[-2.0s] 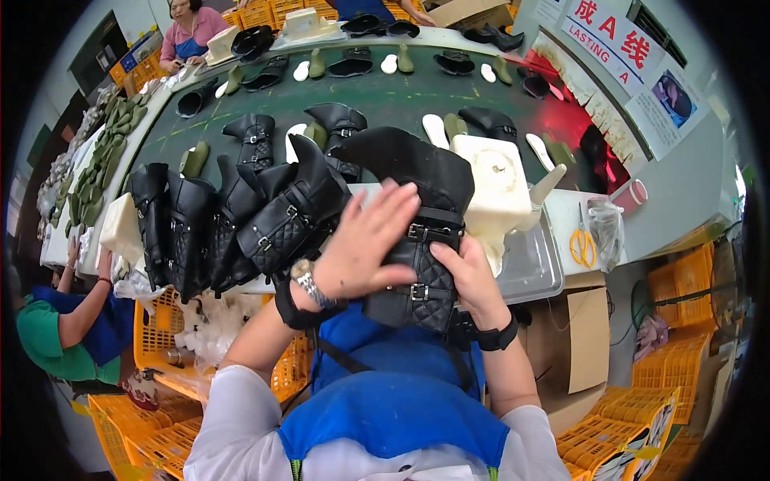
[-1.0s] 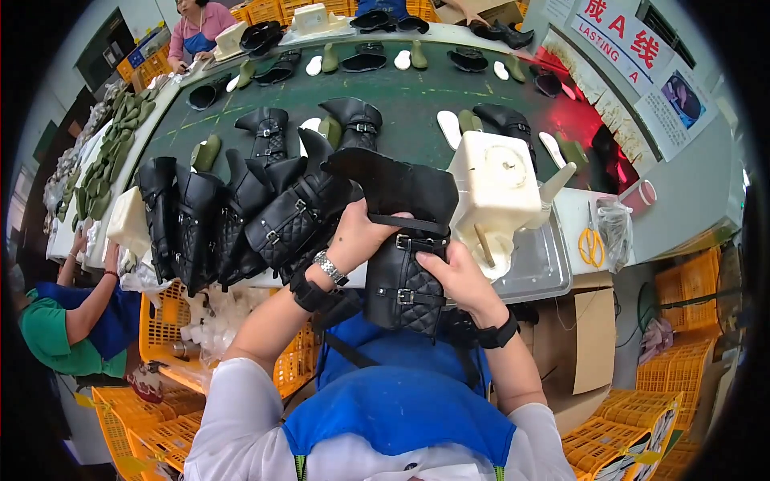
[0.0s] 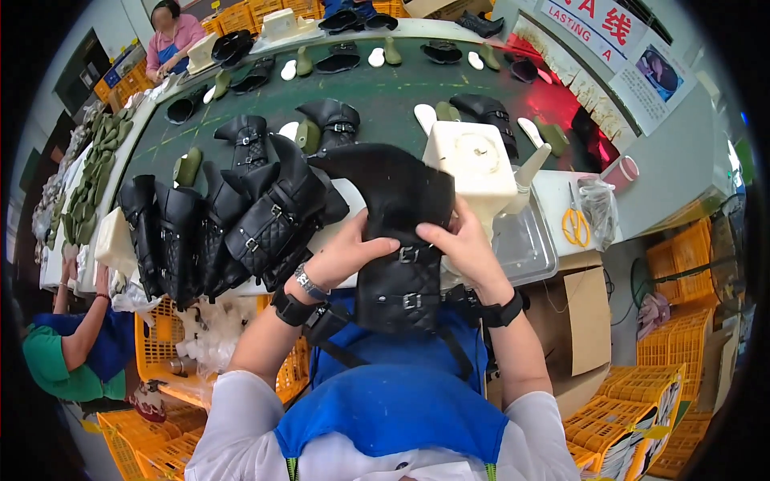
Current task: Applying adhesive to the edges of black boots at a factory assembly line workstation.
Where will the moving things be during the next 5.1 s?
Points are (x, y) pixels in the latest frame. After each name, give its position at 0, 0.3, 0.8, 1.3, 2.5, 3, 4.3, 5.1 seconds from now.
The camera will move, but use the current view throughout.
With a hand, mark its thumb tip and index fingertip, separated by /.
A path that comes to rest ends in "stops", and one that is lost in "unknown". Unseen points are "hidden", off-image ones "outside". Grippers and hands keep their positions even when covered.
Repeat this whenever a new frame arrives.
black quilted boot upper with buckles: (399, 231) (411, 219) (404, 214) (366, 177) (151, 154) hidden hidden hidden
left hand: (397, 248)/(397, 216) (399, 280)/(399, 237) (375, 275)/(379, 231) (317, 263)/(319, 241) (160, 160)/(149, 186) (265, 46)/(266, 66) (472, 316)/(470, 303) (470, 307)/(467, 298)
right hand: (424, 224)/(433, 187) (462, 188)/(439, 197) (474, 177)/(442, 171) (434, 173)/(410, 155) (555, 219)/(554, 208) (565, 306)/(561, 300) (473, 388)/(480, 388) (474, 384)/(478, 385)

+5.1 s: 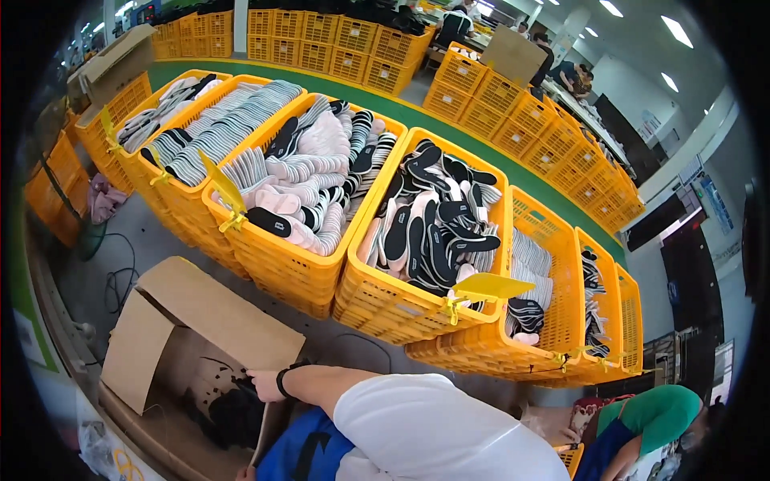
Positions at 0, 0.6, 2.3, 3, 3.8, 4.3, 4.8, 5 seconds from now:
left hand: (250, 467)/(249, 468) (251, 469)/(251, 471) outside outside outside outside outside outside
right hand: (277, 398)/(273, 393) (273, 397)/(273, 394) (278, 372)/(267, 361) (267, 454)/(265, 452) (251, 448)/(251, 445) outside outside (189, 426)/(200, 430)

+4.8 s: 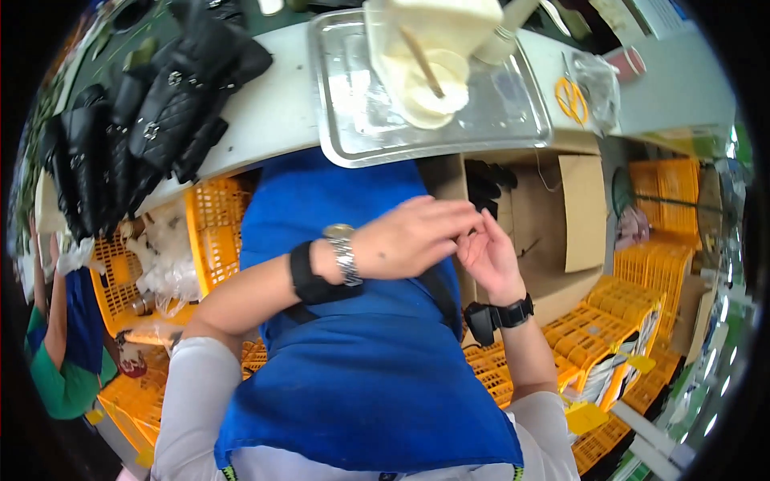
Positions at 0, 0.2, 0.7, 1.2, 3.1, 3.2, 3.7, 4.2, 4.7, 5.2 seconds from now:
left hand: (448, 248)/(480, 219) (364, 229)/(385, 206) (331, 262)/(320, 213) (281, 227)/(278, 218) (513, 224)/(514, 223) (515, 226)/(515, 224) (487, 237)/(492, 236) (426, 208)/(432, 204) (407, 222)/(431, 204) (305, 204)/(307, 178)
right hand: (488, 214)/(472, 213) (536, 222)/(521, 218) (426, 223)/(423, 191) (408, 225)/(403, 190) (455, 285)/(460, 281) (454, 283)/(460, 280) (444, 279)/(450, 280) (438, 281)/(440, 275) (453, 286)/(456, 277) (420, 214)/(428, 187)

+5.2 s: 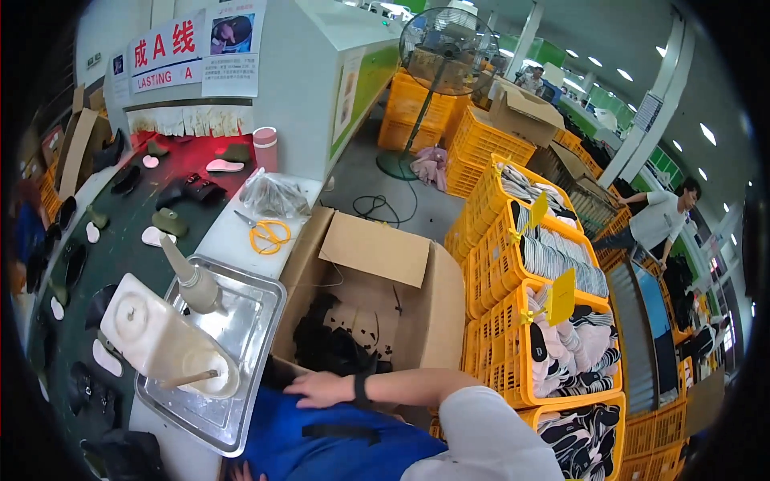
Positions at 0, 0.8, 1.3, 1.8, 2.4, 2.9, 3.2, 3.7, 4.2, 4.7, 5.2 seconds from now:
left hand: (263, 475)/(245, 462) (254, 475)/(226, 464) (257, 470)/(229, 460) (255, 477)/(227, 467) (259, 480)/(232, 466) (347, 425)/(326, 420) (343, 405)/(334, 413) (333, 403)/(335, 414) (337, 397)/(332, 408) (355, 402)/(333, 397) (360, 415)/(337, 399)
right hand: (305, 408)/(288, 390) (284, 426)/(265, 401) (288, 416)/(273, 392) (367, 279)/(338, 288) (414, 307)/(434, 358) (332, 274)/(346, 297) (322, 274)/(328, 292) (322, 276)/(329, 294) (311, 271)/(314, 264) (301, 272)/(304, 262) (297, 282)/(297, 271)

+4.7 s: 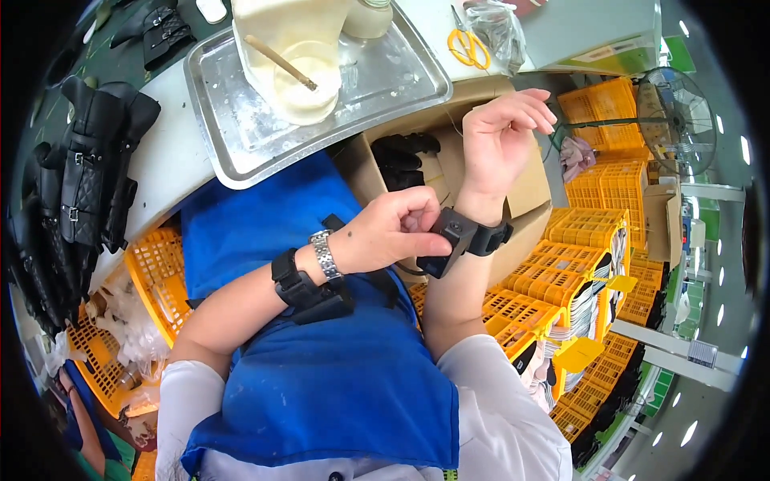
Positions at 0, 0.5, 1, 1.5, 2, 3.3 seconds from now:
left hand: (444, 256)/(424, 229) (435, 273)/(425, 234) (434, 224)/(416, 242) (425, 221)/(403, 243) (419, 224)/(399, 236) (386, 334)/(432, 314)
right hand: (536, 101)/(553, 99) (535, 103)/(551, 97) (526, 96)/(545, 94) (534, 101)/(546, 99) (542, 104)/(543, 102) (601, 134)/(570, 94)

